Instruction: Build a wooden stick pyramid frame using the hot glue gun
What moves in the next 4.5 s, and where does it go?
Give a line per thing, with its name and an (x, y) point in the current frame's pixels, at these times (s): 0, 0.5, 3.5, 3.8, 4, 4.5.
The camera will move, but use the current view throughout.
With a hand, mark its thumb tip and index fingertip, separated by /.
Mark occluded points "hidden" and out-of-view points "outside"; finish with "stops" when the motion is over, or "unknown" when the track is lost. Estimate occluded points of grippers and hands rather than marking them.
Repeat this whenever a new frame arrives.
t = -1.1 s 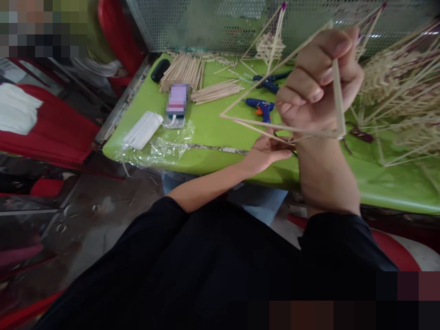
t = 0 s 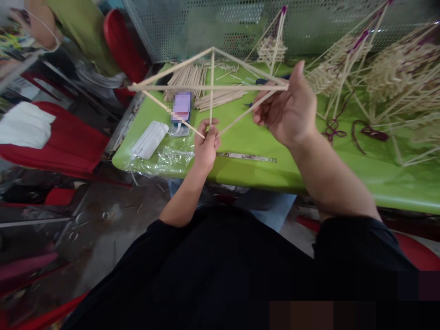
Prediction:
wooden stick pyramid frame: (212, 90) (209, 92) hidden (265, 106) (224, 84) (146, 84)
right hand: (312, 51)/(265, 97) (281, 81)/(271, 107) unknown

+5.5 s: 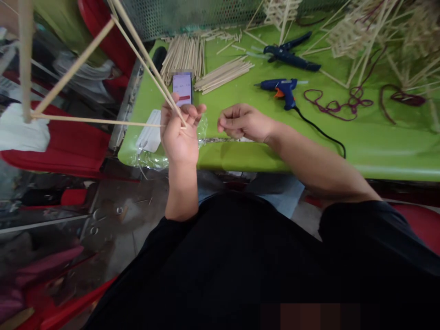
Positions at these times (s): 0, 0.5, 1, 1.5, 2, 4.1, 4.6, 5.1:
wooden stick pyramid frame: (93, 64) (113, 58) (188, 76) (152, 68) (166, 72) (212, 89) stops
left hand: (176, 104)/(181, 100) (183, 114)/(185, 101) (214, 126)/(217, 113) (198, 127)/(202, 117) (204, 127)/(207, 115) (228, 129)/(231, 116) stops
right hand: (218, 123)/(221, 131) (270, 42)/(273, 74) (261, 51)/(258, 70) (218, 129)/(218, 128) (219, 102)/(229, 113) (398, 149)/(382, 144) unknown

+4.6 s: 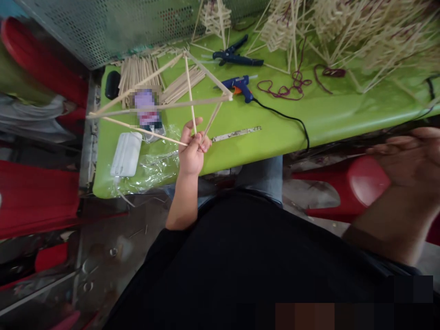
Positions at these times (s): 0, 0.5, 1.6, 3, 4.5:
wooden stick pyramid frame: (173, 101) (171, 100) (193, 122) (179, 117) (145, 122)
left hand: (201, 133)/(202, 121) (202, 131)/(202, 122) (200, 137)/(212, 132) (200, 137)/(212, 136) (179, 131)/(194, 135)

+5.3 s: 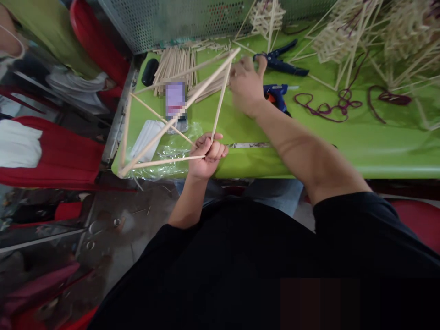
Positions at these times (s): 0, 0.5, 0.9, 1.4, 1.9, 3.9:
wooden stick pyramid frame: (175, 117) (176, 119) (177, 125) (175, 131) (178, 133) (186, 122)
right hand: (232, 89)/(229, 93) (239, 68)/(240, 70) (223, 99)/(223, 91) (215, 75)/(222, 80) (233, 89)/(237, 85) (218, 93)/(218, 87)

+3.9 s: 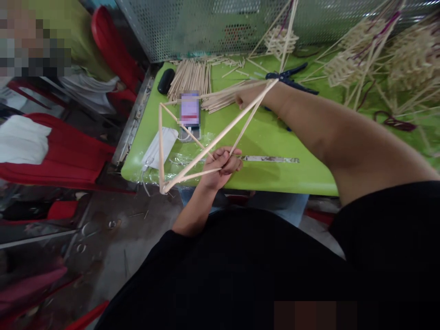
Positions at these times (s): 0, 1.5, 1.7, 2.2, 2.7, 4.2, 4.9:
wooden stick pyramid frame: (206, 134) (239, 167) (230, 165) (198, 109) (216, 64) (214, 131) (229, 164)
blue hot glue gun: (287, 109) (287, 109) (287, 109) (286, 110) (292, 86) (375, 77) (383, 95)
left hand: (229, 151)/(239, 152) (243, 163)/(253, 162) (241, 163)/(251, 162) (230, 156)/(240, 159) (248, 88)/(250, 94) (235, 135)/(238, 140) (238, 141)/(241, 144)
right hand: (232, 105)/(232, 99) (326, 145)/(334, 116) (346, 147)/(333, 155) (285, 122)/(300, 125) (288, 109)/(285, 107) (348, 97)/(336, 105) (360, 122)/(346, 134)

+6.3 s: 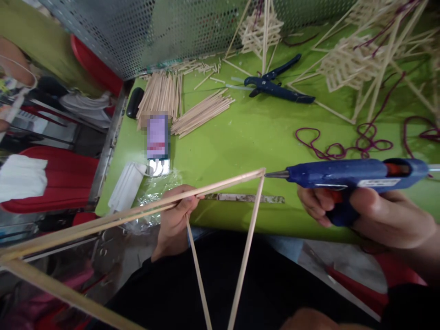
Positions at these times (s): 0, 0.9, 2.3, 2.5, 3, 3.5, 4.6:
wooden stick pyramid frame: (168, 243) (168, 244) (166, 241) (170, 213) (155, 205) (152, 196) (152, 193)
blue hot glue gun: (347, 179) (348, 179) hidden (350, 155) (384, 167) (363, 199) hidden
left hand: (189, 196)/(200, 196) (189, 196)/(198, 193) (191, 194)/(201, 192) (181, 187)/(189, 187) (177, 185)/(178, 185) (180, 183)/(179, 183) (183, 182)/(180, 183)

